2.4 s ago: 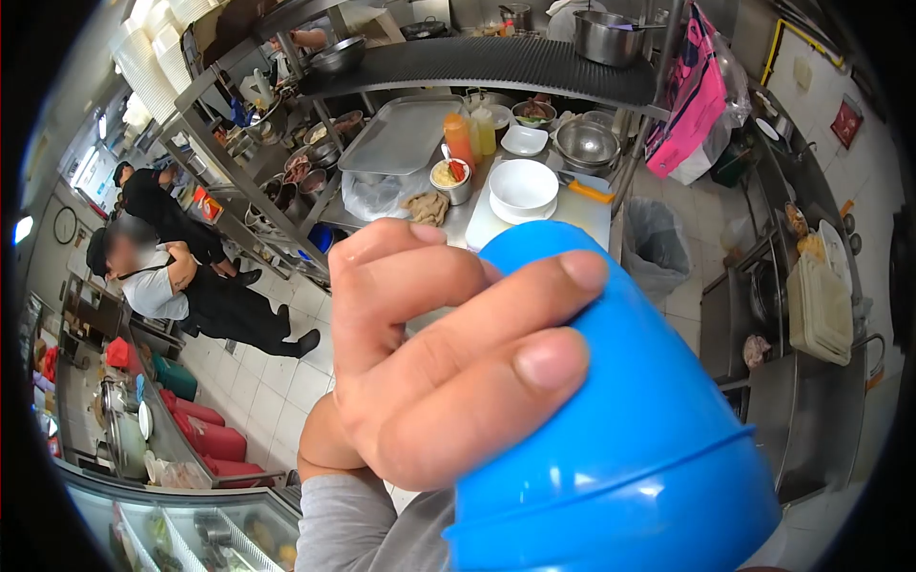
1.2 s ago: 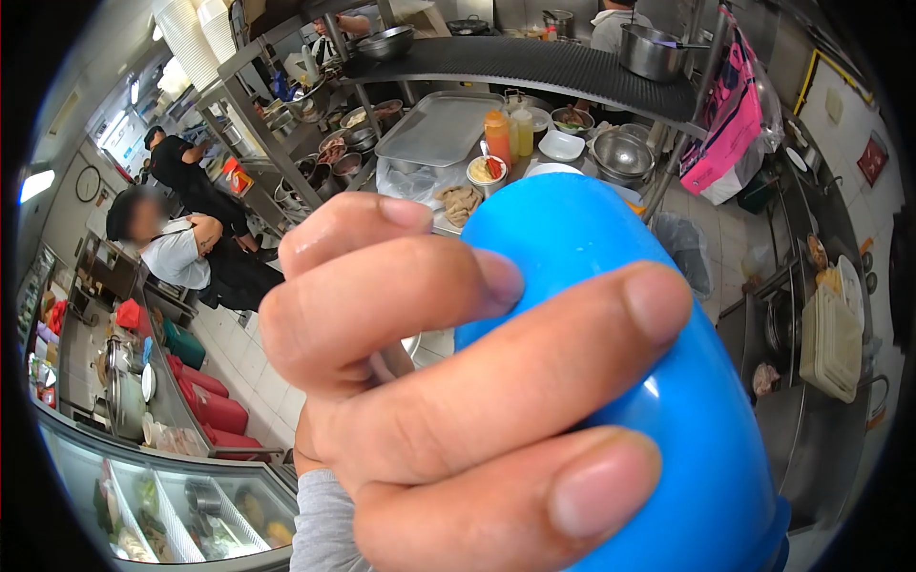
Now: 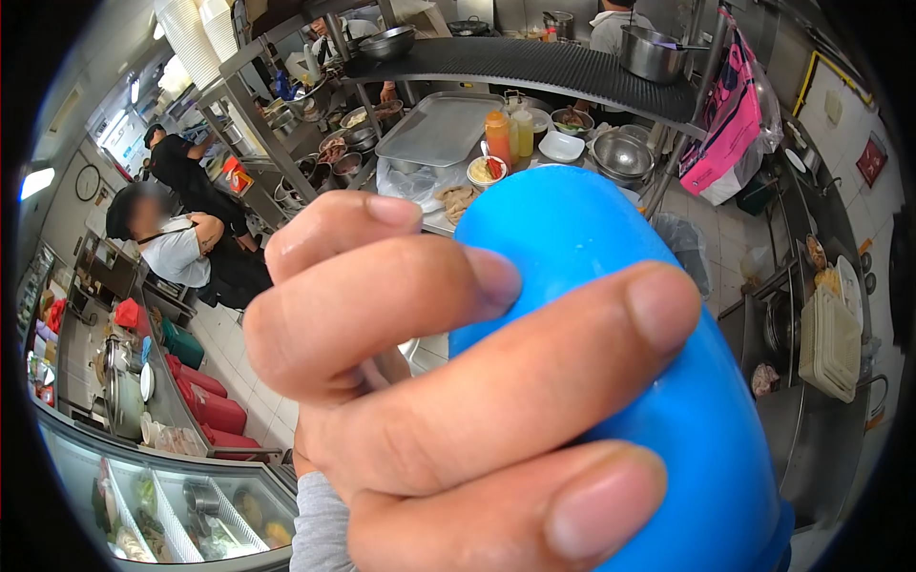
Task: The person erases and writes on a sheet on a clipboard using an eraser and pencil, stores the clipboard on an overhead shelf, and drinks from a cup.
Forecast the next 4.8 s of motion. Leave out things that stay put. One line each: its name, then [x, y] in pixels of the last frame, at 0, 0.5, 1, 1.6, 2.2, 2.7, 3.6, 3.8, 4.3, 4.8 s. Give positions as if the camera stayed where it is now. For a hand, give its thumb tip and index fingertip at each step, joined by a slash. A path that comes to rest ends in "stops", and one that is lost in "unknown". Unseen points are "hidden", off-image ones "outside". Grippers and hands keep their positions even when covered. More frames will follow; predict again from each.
blue plastic cup: [630, 386] [619, 387] [600, 420] [414, 366] [448, 313] [410, 247] [379, 164] stops
round white cup lid: hidden hidden hidden hidden [645, 256] [723, 133] outside outside outside outside
left hand: [581, 335]/[639, 408] [576, 351]/[582, 411] [561, 345]/[546, 263] [438, 390]/[404, 361] [470, 339]/[438, 310] [434, 268]/[404, 244] [388, 181]/[382, 160] [386, 174]/[379, 153] [383, 175]/[376, 154] [385, 178]/[377, 162]
right hand: [634, 422]/[642, 429] [634, 421]/[642, 429] [635, 423]/[643, 430] [634, 423]/[643, 430] [676, 233]/[634, 229] unknown

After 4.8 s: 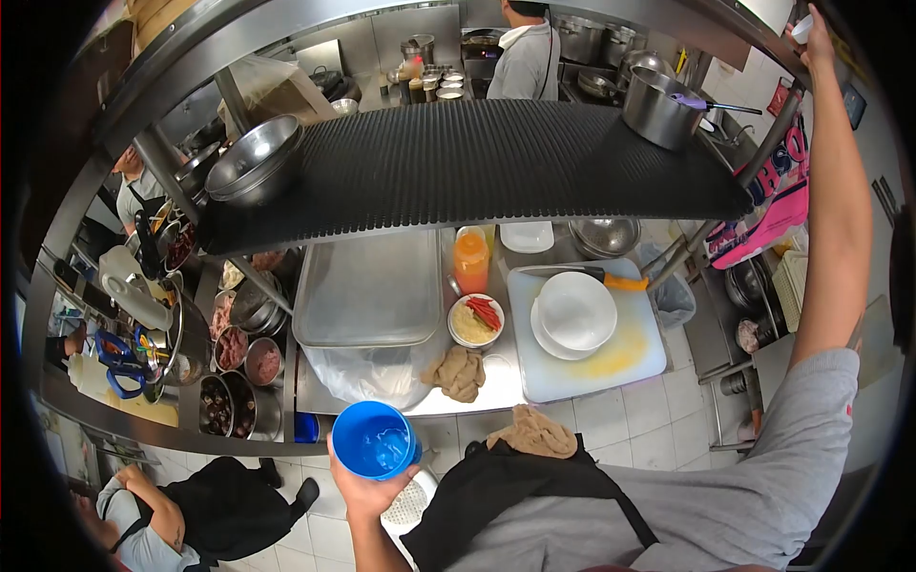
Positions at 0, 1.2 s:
blue plastic cup: [374, 442] [398, 449]
left hand: [420, 468]/[369, 430] [437, 480]/[390, 434]

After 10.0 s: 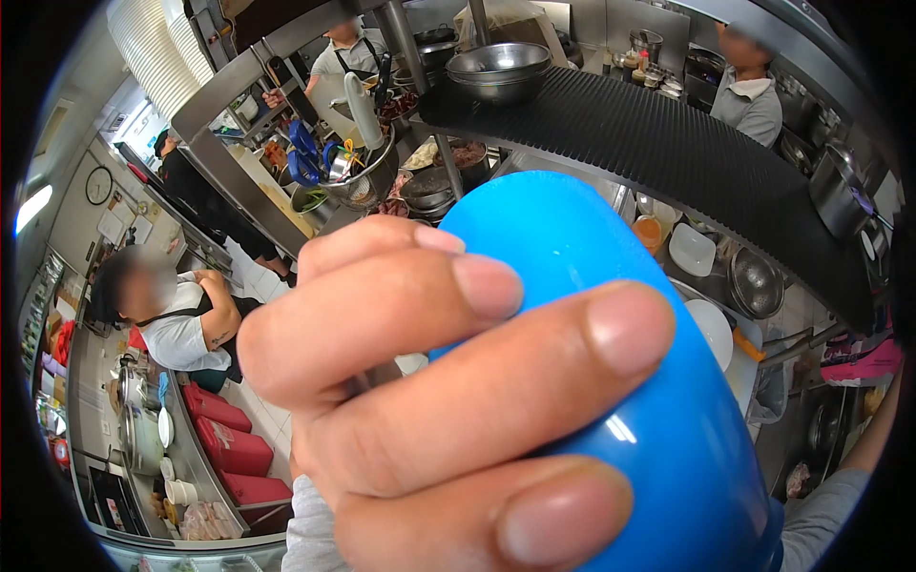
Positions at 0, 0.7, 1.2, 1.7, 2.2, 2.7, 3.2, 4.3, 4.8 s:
blue plastic cup: hidden [593, 367] [619, 384] [748, 391] [738, 357] [732, 362] [720, 373] [604, 353] [688, 396]

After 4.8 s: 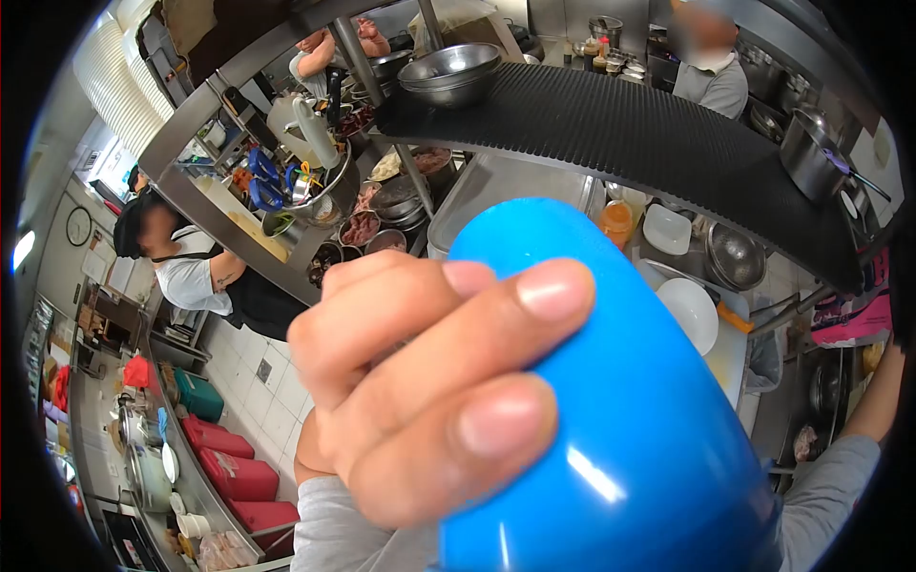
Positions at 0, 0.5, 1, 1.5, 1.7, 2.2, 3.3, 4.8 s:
blue plastic cup: [601, 400] [606, 369] [641, 367] [649, 361] [650, 360] [646, 356] [541, 366] [550, 394]
left hand: [579, 386]/[529, 326] [619, 399]/[607, 365] [621, 408]/[610, 379] [626, 401]/[620, 355] [622, 398]/[604, 346] [626, 393]/[614, 329] [552, 404]/[514, 345] [573, 404]/[528, 381]

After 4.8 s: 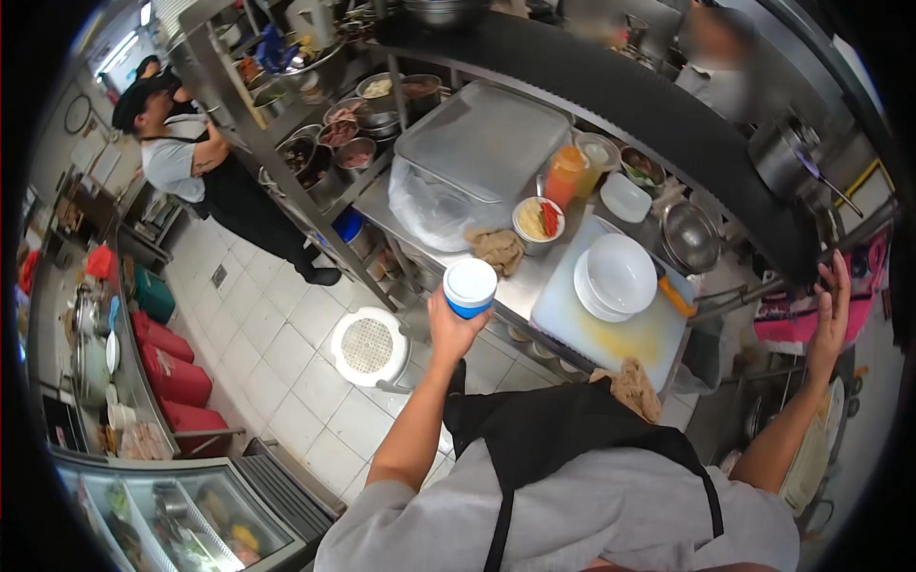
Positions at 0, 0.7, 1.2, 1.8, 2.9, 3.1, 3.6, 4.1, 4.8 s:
blue plastic cup: [468, 299] [531, 264] stops
round white cup lid: [469, 280] [538, 248] stops
left hand: [489, 313]/[450, 280] [546, 281]/[515, 247] [473, 351]/[448, 333] [374, 401]/[369, 407] outside stops
right hand: [826, 292]/[836, 257] [843, 332]/[853, 306] unknown

